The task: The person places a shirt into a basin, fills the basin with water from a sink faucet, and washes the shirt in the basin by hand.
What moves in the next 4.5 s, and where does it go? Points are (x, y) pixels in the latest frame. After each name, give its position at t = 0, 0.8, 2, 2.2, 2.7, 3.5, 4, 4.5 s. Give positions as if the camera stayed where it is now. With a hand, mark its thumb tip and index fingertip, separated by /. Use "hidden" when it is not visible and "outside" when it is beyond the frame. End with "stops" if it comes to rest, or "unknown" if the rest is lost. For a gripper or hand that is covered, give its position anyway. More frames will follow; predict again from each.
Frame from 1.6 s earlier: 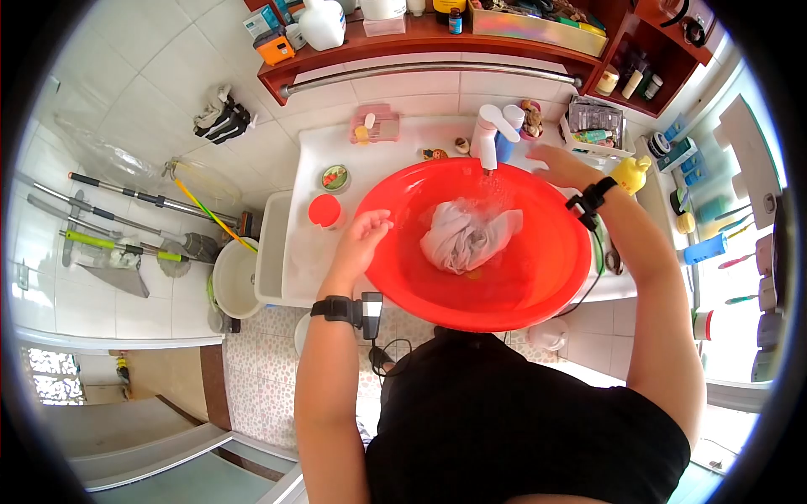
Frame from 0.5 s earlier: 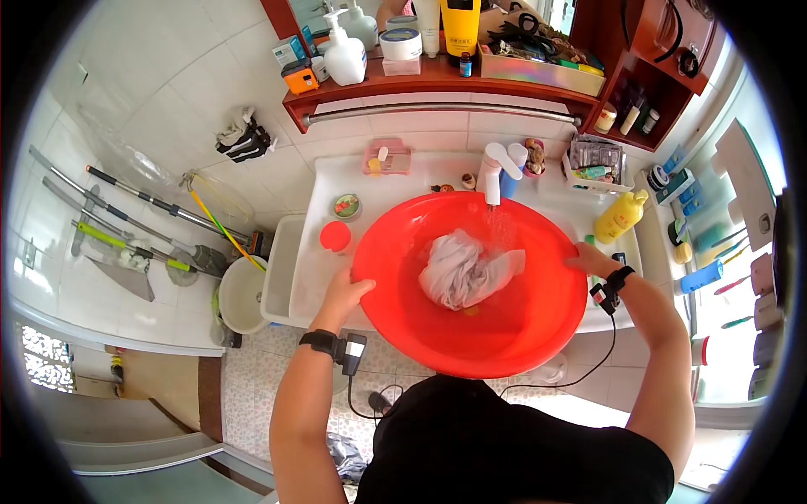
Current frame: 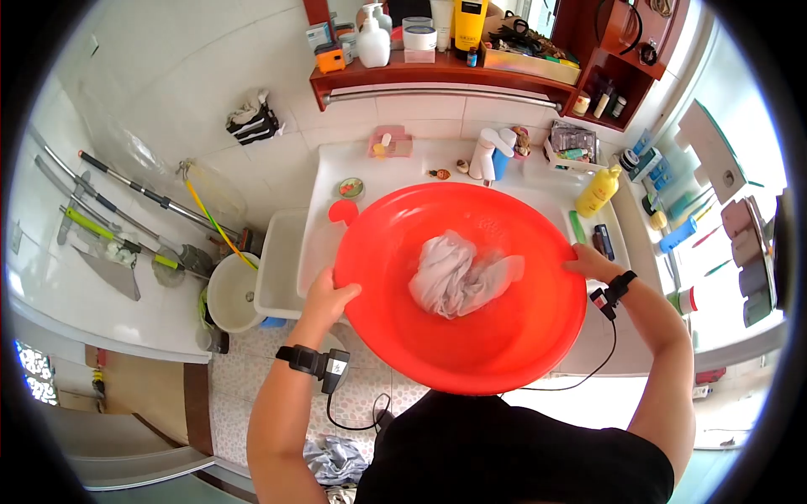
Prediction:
red plastic basin: (460, 287) (294, 431) (379, 389) (372, 386) (337, 391) (339, 394) (369, 381) (378, 373)
white printed shirt: (460, 275) (303, 433) (377, 382) (369, 381) (328, 384) (333, 390) (368, 378) (377, 372)
left hand: (356, 282)/(355, 269) (224, 436)/(215, 419) (355, 417)/(346, 415) (351, 414)/(342, 412) (318, 419)/(311, 418) (323, 422)/(316, 420) (346, 406)/(339, 407) (346, 396)/(347, 399)
right hand: (564, 265)/(566, 256) (431, 381)/(432, 377) (446, 362)/(443, 365) (439, 361)/(436, 362) (397, 366)/(394, 366) (405, 365)/(402, 368) (441, 359)/(438, 361) (447, 356)/(445, 359)

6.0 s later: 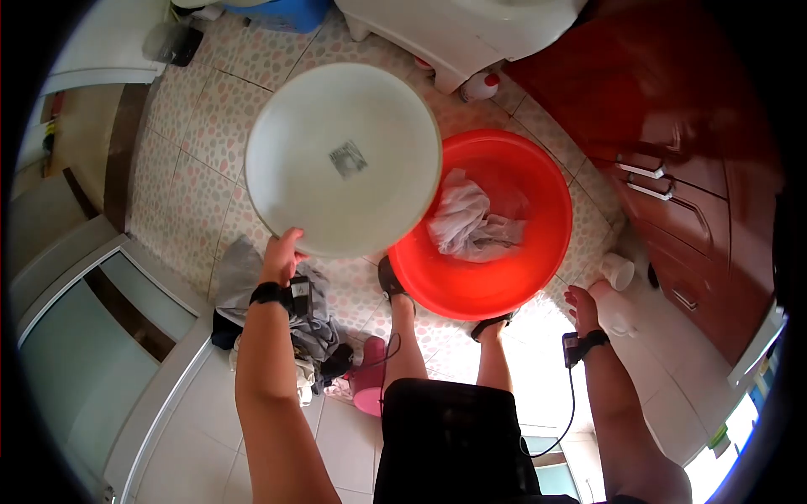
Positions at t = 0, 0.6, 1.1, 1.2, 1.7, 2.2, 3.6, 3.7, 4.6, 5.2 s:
white printed shirt: (472, 220) (472, 220) (472, 220) (472, 220) (472, 220) (472, 220) (480, 219) (477, 226) (525, 251) (473, 209)
white plastic basin: (343, 160) (456, 293) (490, 315) (491, 316) (494, 311) (491, 283) (312, 96) stops
left hand: (297, 225)/(302, 222) (390, 307)/(383, 312) (423, 285)/(422, 291) (422, 284)/(420, 292) (418, 283)/(411, 290) (422, 282)/(424, 272) (298, 136)/(296, 143) (306, 142)/(295, 145) (502, 233)/(509, 231) (437, 219)/(424, 205)
right hand: (572, 285)/(567, 284) (535, 297)/(537, 275) (557, 296)/(557, 302) (558, 298)/(562, 306) (566, 279)/(569, 287) (571, 272)/(562, 268) (489, 218)/(492, 216) (484, 226)/(480, 235) (548, 267)/(545, 256) (520, 242)/(518, 236)

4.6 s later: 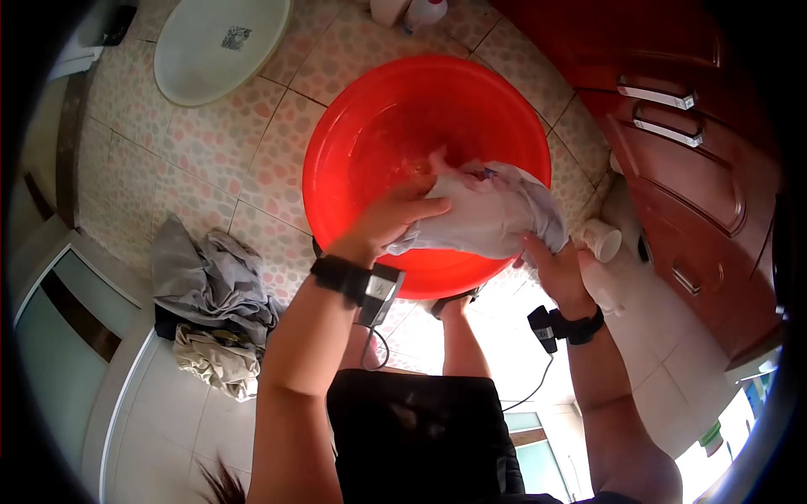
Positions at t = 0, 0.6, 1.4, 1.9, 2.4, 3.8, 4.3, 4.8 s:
white printed shirt: (482, 212) (417, 161) (418, 136) (422, 140) (418, 175) (419, 144) (428, 137) (426, 129)
left hand: (446, 185)/(459, 183) (370, 173)/(355, 157) (403, 160)/(405, 133) (431, 201)/(431, 184) (391, 221)/(389, 221) (376, 200)/(390, 190) (394, 165)/(412, 128) (399, 161)/(414, 138)
right hand: (519, 236)/(516, 220) (483, 202)/(482, 195) (437, 184)/(441, 147) (478, 179)/(475, 158) (453, 195)/(459, 181) (481, 201)/(473, 186) (448, 180)/(440, 136) (448, 178)/(444, 147)

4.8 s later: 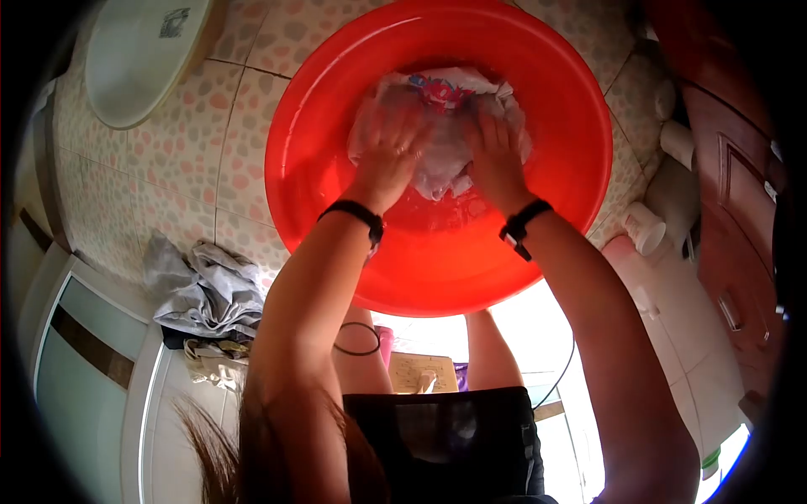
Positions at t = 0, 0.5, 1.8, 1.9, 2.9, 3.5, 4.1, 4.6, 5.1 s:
white printed shirt: (439, 131) (443, 131) (449, 169) (438, 155) (446, 211) (411, 168) (396, 162) (409, 160) (383, 155)
left hand: (405, 146)/(424, 114) (394, 193)/(390, 187) (398, 219)/(416, 205) (389, 202)/(400, 193) (392, 179)/(447, 172) (413, 189)/(422, 190) (450, 175)/(463, 185) (404, 179)/(432, 188) (359, 158)/(399, 158)
right hand: (472, 163)/(466, 123) (485, 189)/(481, 176) (547, 216)/(532, 197) (505, 207)/(487, 192) (530, 315)/(513, 282) (474, 178)/(494, 143) (452, 202)/(456, 197) (474, 186)/(499, 141) (429, 220)/(408, 180)

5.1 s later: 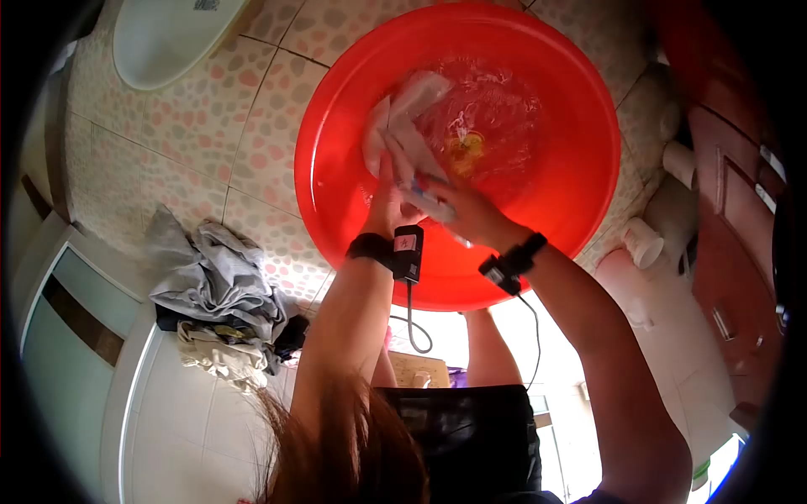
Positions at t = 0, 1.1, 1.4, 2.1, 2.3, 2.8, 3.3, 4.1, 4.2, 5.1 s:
white printed shirt: (407, 146) (432, 166) (430, 186) (459, 195) (451, 148) (441, 142) (485, 207) (457, 148) (457, 148) (459, 135)
left hand: (385, 146)/(420, 152) (392, 167)/(386, 169) (387, 164)/(411, 163) (419, 166)/(436, 166) (386, 143)/(387, 142) (392, 156)/(406, 161) (463, 164)/(484, 169) (417, 157)/(397, 149) (423, 170)/(411, 164) (487, 242)/(493, 230)
right hand: (445, 213)/(429, 172) (456, 186)/(442, 145) (448, 219)/(436, 190) (478, 186)/(492, 170) (484, 195)/(495, 146) (463, 164)/(460, 133) (474, 201)/(473, 197) (509, 202)/(514, 173) (507, 200)/(510, 173) (489, 188)/(492, 179)

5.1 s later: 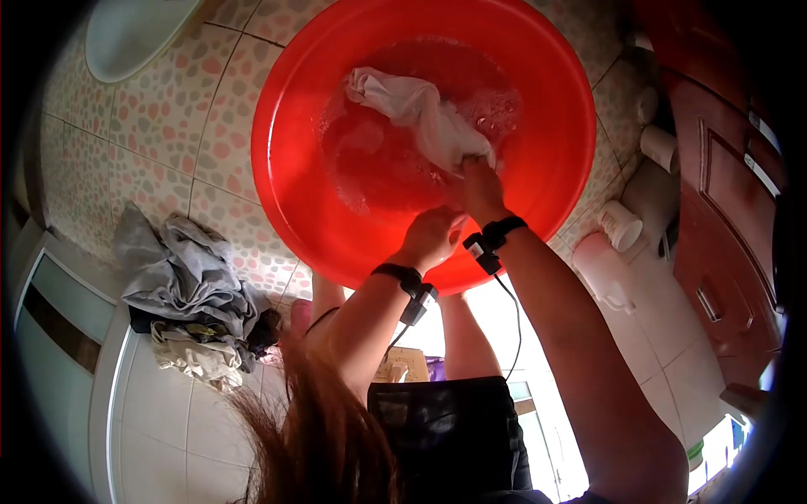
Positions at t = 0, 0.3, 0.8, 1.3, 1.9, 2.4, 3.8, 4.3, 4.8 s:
white printed shirt: (426, 116) (431, 121) (448, 133) (445, 130) (431, 132) (434, 139) (398, 143) (400, 153) (425, 156)
left hand: (458, 224)/(463, 213) (432, 179)/(425, 164) (460, 157)/(449, 144) (348, 180)/(339, 174) (403, 134)/(395, 119) (345, 176)/(350, 182) (421, 145)/(429, 150) (436, 156)/(447, 163) (393, 173)/(392, 174)
right hand: (458, 170)/(462, 161) (484, 167)/(475, 164) (502, 156)/(483, 162) (545, 137)/(539, 142) (472, 145)/(492, 128) (547, 175)/(536, 176) (450, 160)/(459, 137) (443, 159)/(450, 161) (450, 180)/(481, 125)

